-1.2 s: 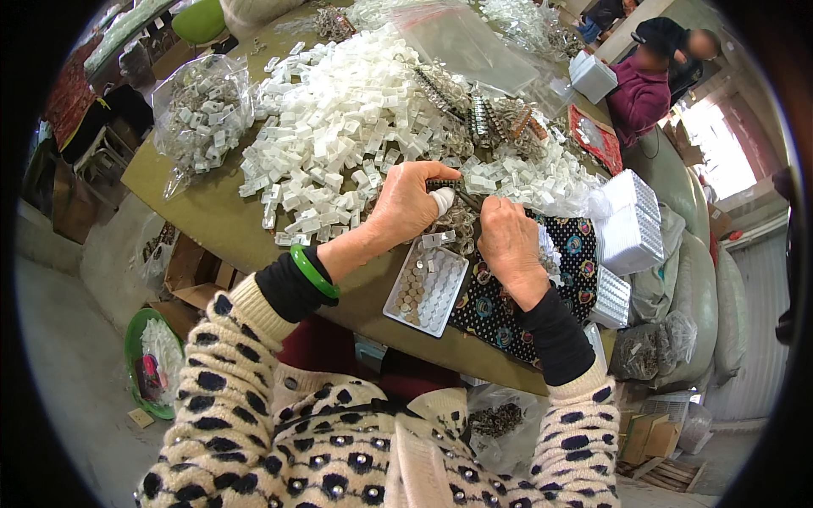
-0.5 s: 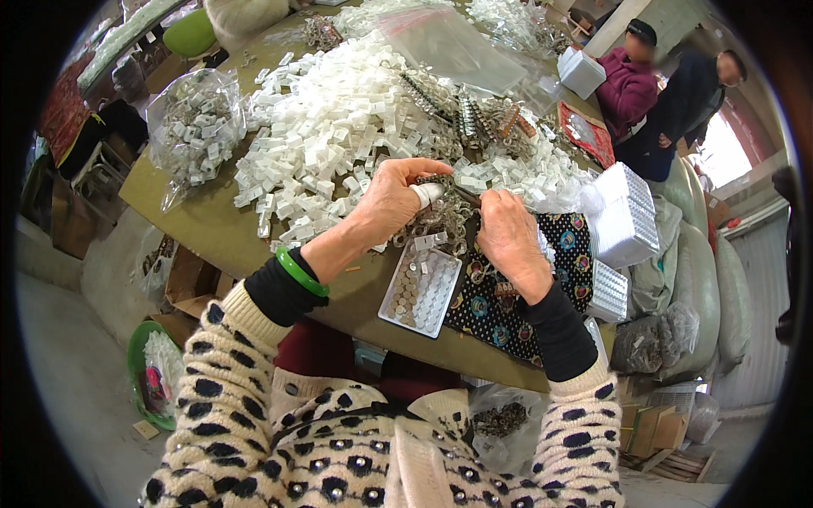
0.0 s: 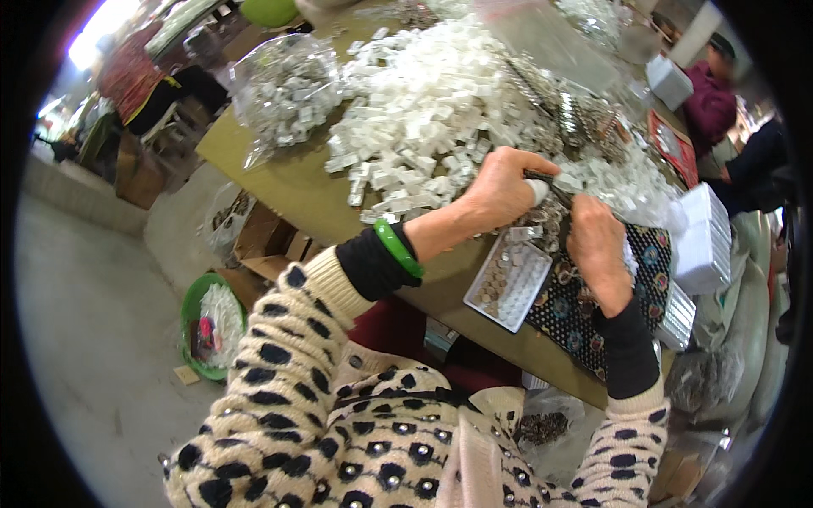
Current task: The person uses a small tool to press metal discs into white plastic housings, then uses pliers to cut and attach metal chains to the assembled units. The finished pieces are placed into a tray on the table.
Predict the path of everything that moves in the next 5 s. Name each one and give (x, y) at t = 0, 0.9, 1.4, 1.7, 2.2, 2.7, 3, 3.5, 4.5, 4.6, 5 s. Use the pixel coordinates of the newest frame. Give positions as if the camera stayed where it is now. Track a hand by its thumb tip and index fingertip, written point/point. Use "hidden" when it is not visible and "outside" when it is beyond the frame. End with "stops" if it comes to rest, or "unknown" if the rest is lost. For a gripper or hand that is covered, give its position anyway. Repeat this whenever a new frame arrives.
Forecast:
small dark metal hand tool: (563, 198) (571, 206) (572, 202) (563, 203) (561, 201) (555, 205) (565, 205) (562, 208) (584, 246) (585, 252) (570, 265)
left hand: (528, 190)/(548, 175) (536, 183)/(549, 159) (533, 181)/(542, 159) (540, 188)/(550, 169) (537, 192)/(548, 172) (541, 193)/(549, 176) (537, 190)/(548, 175) (541, 197)/(555, 182) (525, 216)/(552, 206) (558, 246)/(587, 192) (500, 461)/(569, 53)
right hand: (578, 221)/(576, 212) (585, 236)/(589, 225) (587, 224)/(585, 216) (579, 228)/(577, 218) (574, 229)/(572, 216) (572, 230)/(571, 224) (575, 232)/(575, 226) (577, 235)/(577, 224) (597, 265)/(595, 261) (598, 271)/(595, 265) (578, 285)/(580, 268)

